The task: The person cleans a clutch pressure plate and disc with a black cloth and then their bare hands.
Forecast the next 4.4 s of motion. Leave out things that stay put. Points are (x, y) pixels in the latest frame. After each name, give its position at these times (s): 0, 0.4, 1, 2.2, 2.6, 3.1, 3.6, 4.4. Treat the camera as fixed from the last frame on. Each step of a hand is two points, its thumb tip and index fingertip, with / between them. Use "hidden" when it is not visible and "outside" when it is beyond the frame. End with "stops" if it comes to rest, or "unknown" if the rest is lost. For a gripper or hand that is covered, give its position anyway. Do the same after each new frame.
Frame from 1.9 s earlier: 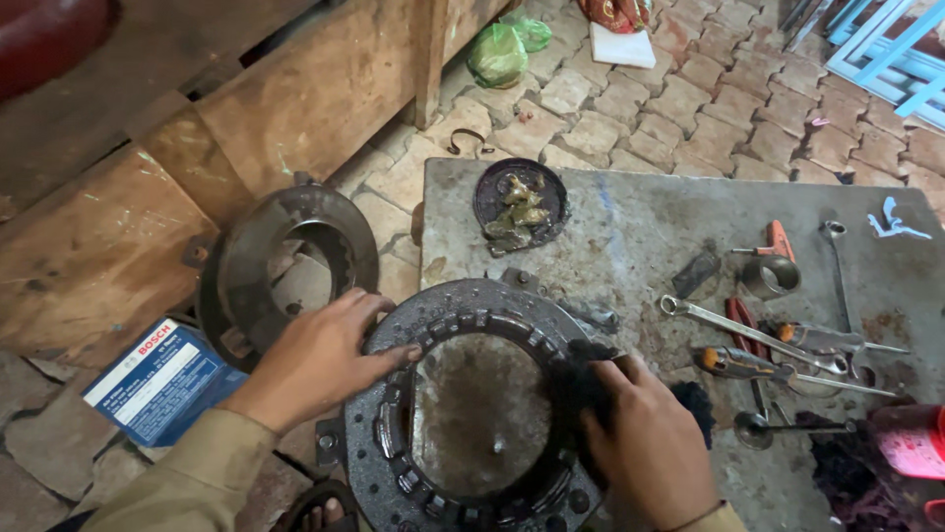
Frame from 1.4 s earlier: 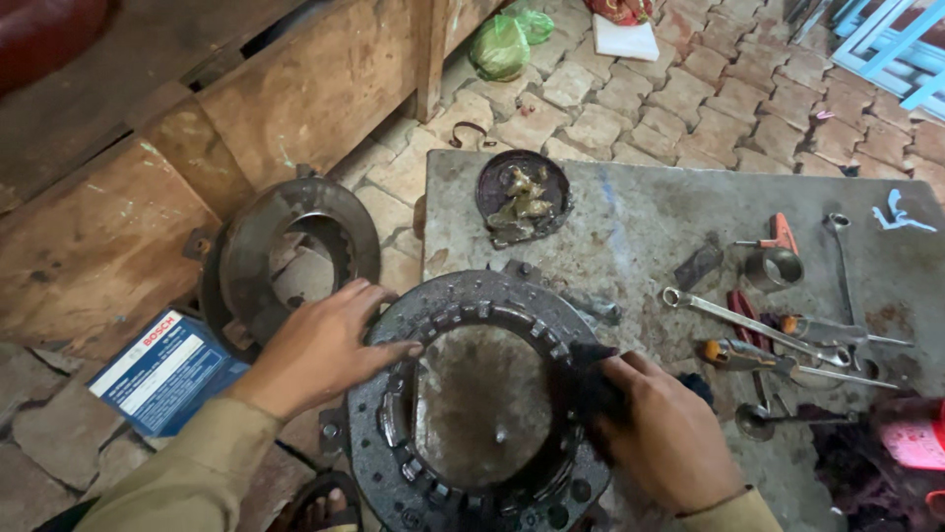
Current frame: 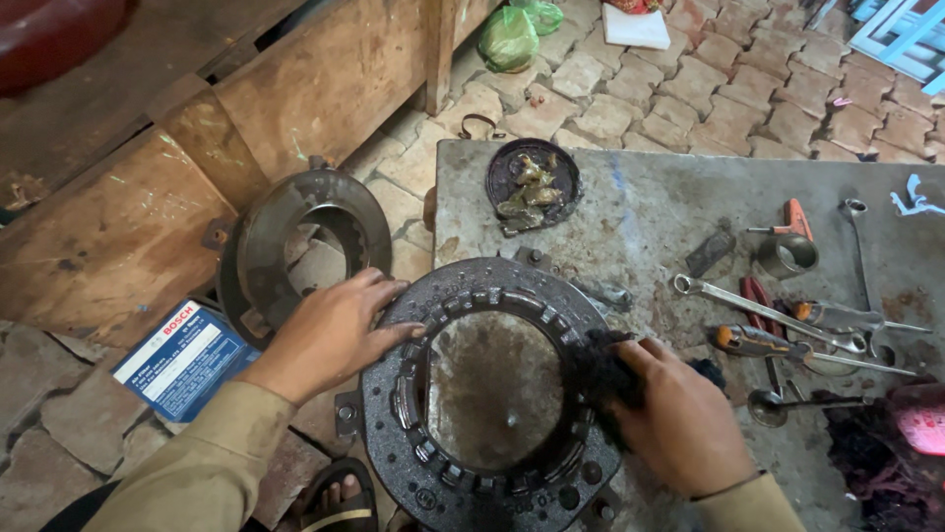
metal clutch pressure plate: (490, 390) (495, 390) (496, 383) (589, 309) (558, 437) (487, 490) (493, 452) (519, 427)
larger black cloth: (605, 372) (600, 366) (631, 345) (826, 394) (773, 529) outside outside outside
left hand: (419, 334)/(404, 286) (424, 332)/(404, 291) (449, 328)/(409, 285) (479, 289)/(424, 202) (214, 355)/(375, 231) (184, 328)/(316, 269) (326, 317)/(375, 292) (398, 319)/(406, 287)
right hand: (607, 399)/(617, 341) (608, 400)/(613, 341) (602, 359)/(630, 332) (720, 379)/(774, 341) (674, 510)/(749, 461) outside outside outside

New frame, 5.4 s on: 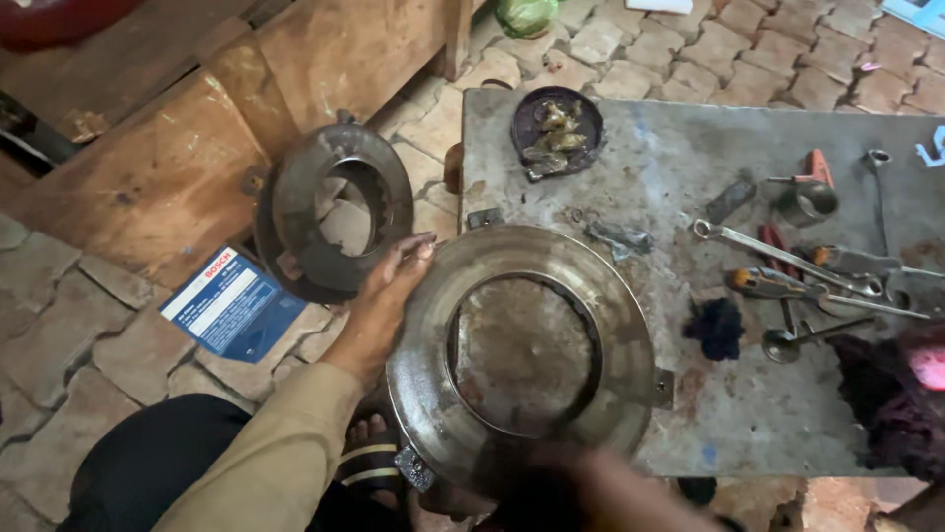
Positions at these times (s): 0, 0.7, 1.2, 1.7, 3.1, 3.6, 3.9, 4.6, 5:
metal clutch pressure plate: (521, 359) (516, 362) (529, 352) (524, 354) (538, 332) (515, 351) (515, 351) (515, 351) (540, 354)
larger black cloth: (539, 485) (625, 301) (516, 272) (509, 236) (531, 443) (528, 318) (483, 306) (720, 271) (745, 277)
left hand: (422, 258)/(438, 244) (420, 257)/(436, 247) (408, 255)/(428, 243) (403, 251)/(423, 238) (390, 230)/(413, 210) (512, 368)/(501, 279) (481, 286)/(482, 268) (510, 303)/(506, 223) (412, 273)/(470, 241)
right hand: (553, 495)/(542, 451) (604, 338)/(625, 297) (461, 286)/(458, 260) (499, 259)/(500, 238) (545, 460)/(532, 441) (589, 317)/(568, 292) (621, 315)/(592, 299) (684, 277)/(670, 281) (783, 220)/(753, 253)

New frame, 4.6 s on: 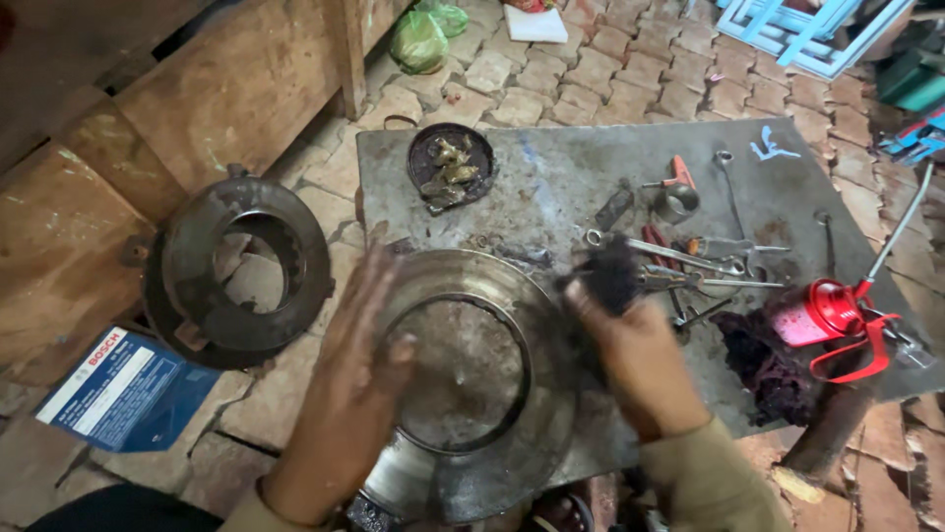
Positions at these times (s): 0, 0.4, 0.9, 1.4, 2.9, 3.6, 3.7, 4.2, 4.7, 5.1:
larger black cloth: (605, 281) (627, 287) (475, 425) (353, 343) (476, 411) (589, 279) (527, 269) stops
smaller black cloth: (602, 337) (602, 337) (602, 337) (602, 337) (602, 337) (602, 337) (602, 337) (603, 311) (350, 474) (367, 458)
left hand: (408, 346)/(395, 267) (303, 332)/(367, 288) (495, 401)/(491, 365) (352, 286)/(348, 264) (501, 400)/(485, 349) (302, 319)/(409, 260) (270, 310)/(401, 254) (257, 293)/(408, 243) (225, 306)/(374, 247) (237, 310)/(358, 254)
right hand: (573, 292)/(564, 296) (645, 230)/(628, 261) (561, 321)/(453, 308) (573, 333)/(409, 353) (519, 384)/(489, 338) (605, 302)/(626, 247) (621, 300)/(640, 246) (619, 322)/(618, 301) (368, 487)/(348, 474) (365, 469)/(367, 447)

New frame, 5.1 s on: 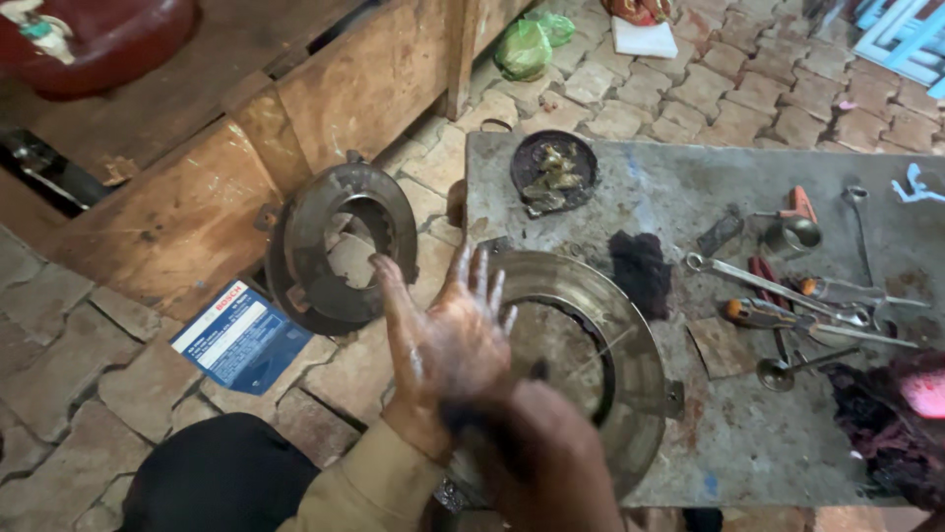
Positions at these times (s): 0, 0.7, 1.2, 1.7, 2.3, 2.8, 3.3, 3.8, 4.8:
smaller black cloth: (480, 421) (504, 389) (528, 357) (594, 338) (560, 342) (566, 341) (646, 344) (600, 316) (583, 356)
left hand: (373, 271)/(472, 237) (547, 330)/(574, 341) (517, 293)/(571, 281) (523, 290)/(604, 316) (416, 275)/(554, 265) (418, 282)/(538, 264) (460, 294)/(578, 295) (467, 285)/(610, 306) (547, 352)/(600, 358)
right hand: (472, 432)/(476, 412) (529, 382)/(518, 356) (520, 399)/(529, 378) (595, 323)/(601, 302) (548, 361)/(552, 338) (567, 343)/(567, 326) (648, 298)/(646, 271) (599, 370)/(598, 329) (609, 353)/(600, 352)

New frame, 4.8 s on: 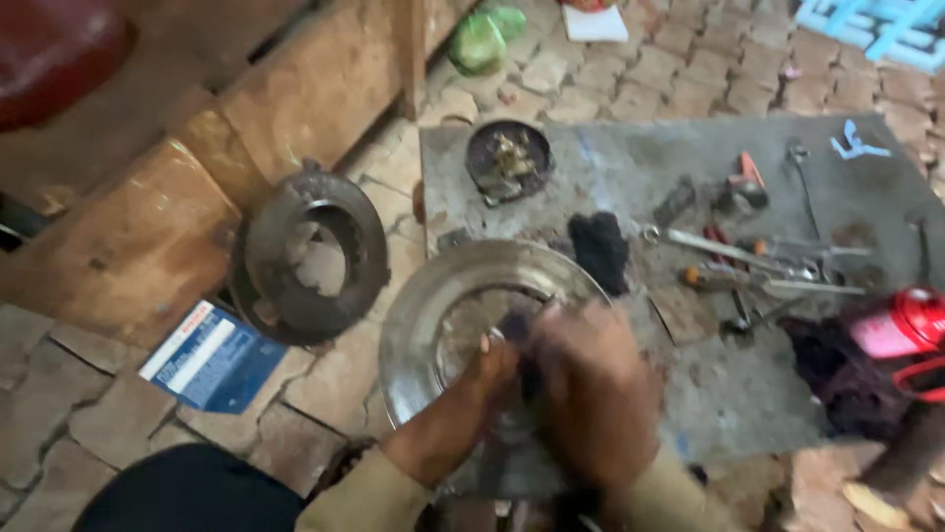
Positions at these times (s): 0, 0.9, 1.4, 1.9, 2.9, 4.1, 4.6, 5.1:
smaller black cloth: (524, 347) (530, 345) (532, 334) (557, 321) (510, 349) (526, 353) (512, 376) (585, 326)
left hand: (497, 347)/(552, 348) (404, 295)/(509, 256) (477, 344)/(513, 256) (513, 394)/(543, 267) (418, 315)/(483, 234) (534, 365)/(484, 249) (528, 382)/(475, 251) (559, 413)/(572, 331)
right hand: (553, 342)/(544, 342) (539, 389)/(525, 365) (546, 377)/(536, 345) (558, 368)/(559, 309) (535, 384)/(513, 356) (529, 391)/(532, 365) (515, 391)/(523, 374) (584, 322)/(583, 303)

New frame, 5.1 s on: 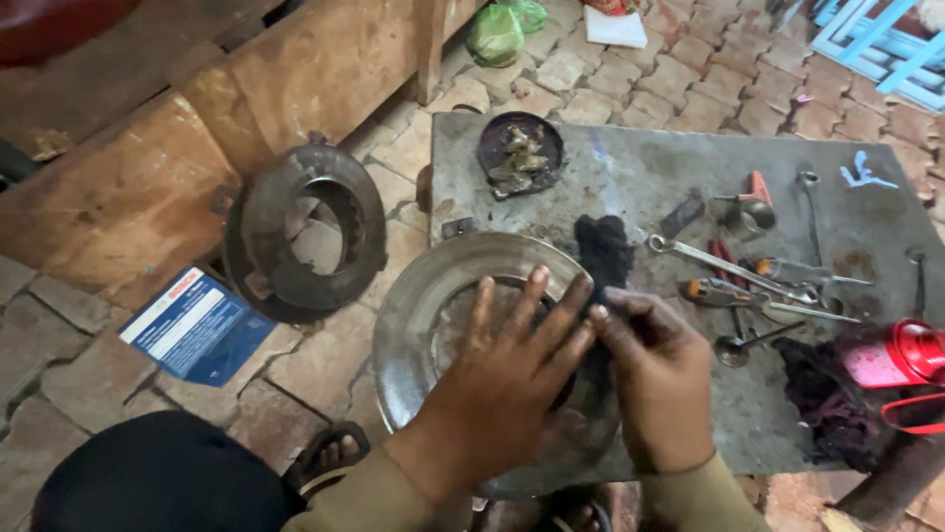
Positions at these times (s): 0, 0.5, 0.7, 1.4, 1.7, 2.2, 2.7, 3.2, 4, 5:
smaller black cloth: (600, 325) (598, 303) (599, 301) (616, 325) (595, 291) (550, 291) (493, 345) (516, 301) (505, 317) (476, 265)
left hand: (567, 411)/(589, 330) (576, 435)/(599, 372) (573, 439)/(598, 375) (578, 421)/(608, 358) (437, 284)/(536, 229) (388, 254)/(570, 269) (379, 247)/(529, 244) (472, 296)/(532, 280) (510, 298)/(510, 271) (454, 297)/(473, 262)
right hand: (599, 321)/(600, 302) (597, 338)/(597, 314) (602, 331)/(599, 308) (620, 312)/(609, 292) (603, 343)/(609, 278) (507, 411)/(529, 304) (457, 467)/(450, 379) (480, 409)/(479, 343) (814, 309)/(647, 249) (809, 326)/(647, 216)

